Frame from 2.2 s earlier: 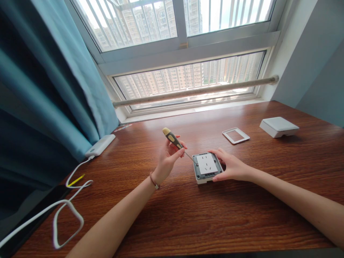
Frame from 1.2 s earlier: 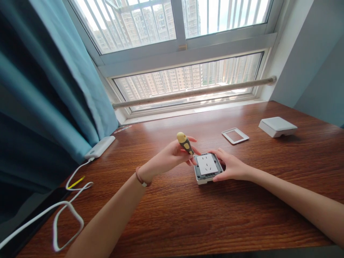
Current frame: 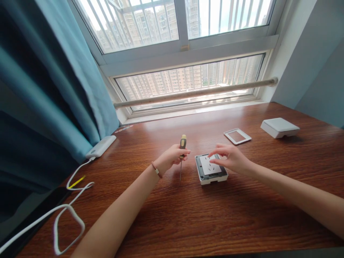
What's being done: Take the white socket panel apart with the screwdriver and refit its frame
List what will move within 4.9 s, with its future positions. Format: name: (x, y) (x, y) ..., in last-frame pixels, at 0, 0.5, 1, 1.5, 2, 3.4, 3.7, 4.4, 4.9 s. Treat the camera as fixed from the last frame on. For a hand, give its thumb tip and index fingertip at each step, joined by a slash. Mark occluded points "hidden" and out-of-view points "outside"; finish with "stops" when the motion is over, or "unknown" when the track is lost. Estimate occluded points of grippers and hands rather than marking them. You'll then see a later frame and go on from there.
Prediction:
yellow and black screwdriver: (182, 149) (187, 157) (190, 156) (186, 149) (185, 146) (197, 157) (218, 132) (230, 132) (232, 129)
small metal screws: hidden hidden hidden (197, 146) (198, 148) hidden (198, 168) hidden hidden
left hand: (193, 151)/(189, 153) (198, 163)/(194, 163) (198, 163)/(195, 162) (197, 154)/(196, 154) (197, 149)/(195, 149) (209, 169)/(205, 170) (197, 163)/(195, 169) (161, 146)/(159, 147) (161, 146)/(160, 147)

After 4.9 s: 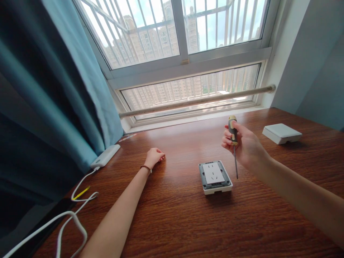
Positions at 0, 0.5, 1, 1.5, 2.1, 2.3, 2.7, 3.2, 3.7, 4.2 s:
yellow and black screwdriver: (234, 138) (231, 137) (233, 171) (230, 179) (230, 178) (230, 179) (232, 191) (240, 151) stops
grey and white socket module: (213, 173) (213, 173) (221, 174) (220, 173) (221, 173) (221, 173) (226, 178) (236, 141) stops
white socket back box: (217, 188) (217, 188) (220, 190) (219, 189) (218, 189) (215, 188) (205, 187) (218, 176) (217, 173) (201, 158)
left hand: (164, 155)/(163, 155) (166, 151)/(163, 152) (211, 183)/(205, 158) (213, 193)/(208, 161) (213, 193)/(209, 163) (213, 193)/(208, 162) (215, 200)/(209, 171) (215, 196)/(206, 160) (214, 192)/(224, 186) (191, 164)/(183, 147)
right hand: (231, 121)/(229, 128) (221, 129)/(224, 134) (226, 186)/(216, 160) (225, 192)/(214, 162) (225, 192)/(215, 158) (224, 192)/(215, 158) (225, 195)/(215, 162) (231, 154)/(235, 134) stops

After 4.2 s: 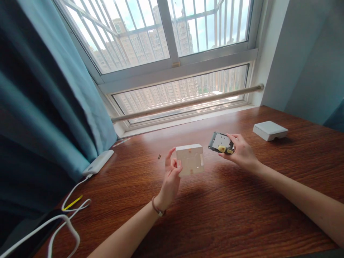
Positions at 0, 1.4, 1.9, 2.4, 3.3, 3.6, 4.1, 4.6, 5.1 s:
yellow and black screwdriver: (228, 150) (223, 170) (222, 171) (221, 173) (216, 180) (235, 140) (249, 139) stops
grey and white socket module: (221, 143) (212, 161) (211, 162) (210, 164) (204, 174) (202, 172) (205, 176) (205, 176) (202, 173)
white socket back box: (190, 160) (163, 143) hidden hidden (130, 157) stops
left hand: (182, 165)/(174, 149) (175, 155)/(161, 147) unknown
right hand: (220, 154)/(226, 135) (218, 174)/(212, 150) (218, 174)/(212, 150) (217, 178)/(210, 153) (213, 192)/(204, 161) (232, 140)/(232, 142) (248, 140)/(250, 140) (248, 140)/(250, 140) (246, 142)/(248, 139)

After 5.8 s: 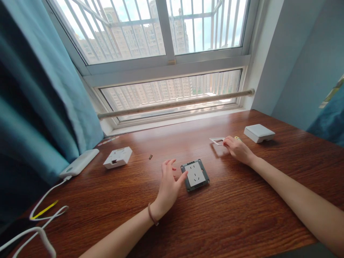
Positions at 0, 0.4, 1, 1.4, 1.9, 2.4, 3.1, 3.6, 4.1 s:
grey and white socket module: (195, 174) (195, 174) (195, 174) (195, 174) (195, 174) (195, 174) (194, 174) (195, 177) (196, 186)
white square socket frame: (219, 141) (201, 174) (193, 184) (195, 164) (192, 171) (193, 175) (194, 175) (194, 178) (195, 187)
left hand: (186, 172)/(179, 161) (189, 185)/(193, 176) (186, 190)/(185, 186) (184, 169)/(184, 161) (184, 167)/(186, 169) (184, 170)/(182, 181) (185, 169)/(184, 177) (185, 169)/(183, 178) unknown
right hand: (226, 145)/(223, 147) (212, 184)/(203, 185) (217, 188)/(210, 188) (205, 174)/(209, 170) (205, 168)/(205, 170) (204, 171)/(207, 174) (203, 172)/(204, 174) (202, 173)/(204, 176) (203, 172)/(202, 181)

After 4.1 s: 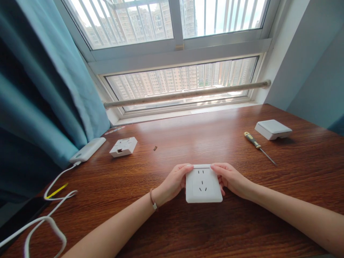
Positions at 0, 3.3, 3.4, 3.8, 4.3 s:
grey and white socket module: (203, 182) (201, 179) (201, 179) (201, 178) (204, 172)
white square socket frame: (203, 183) (201, 175) (202, 175) (202, 176) (204, 172)

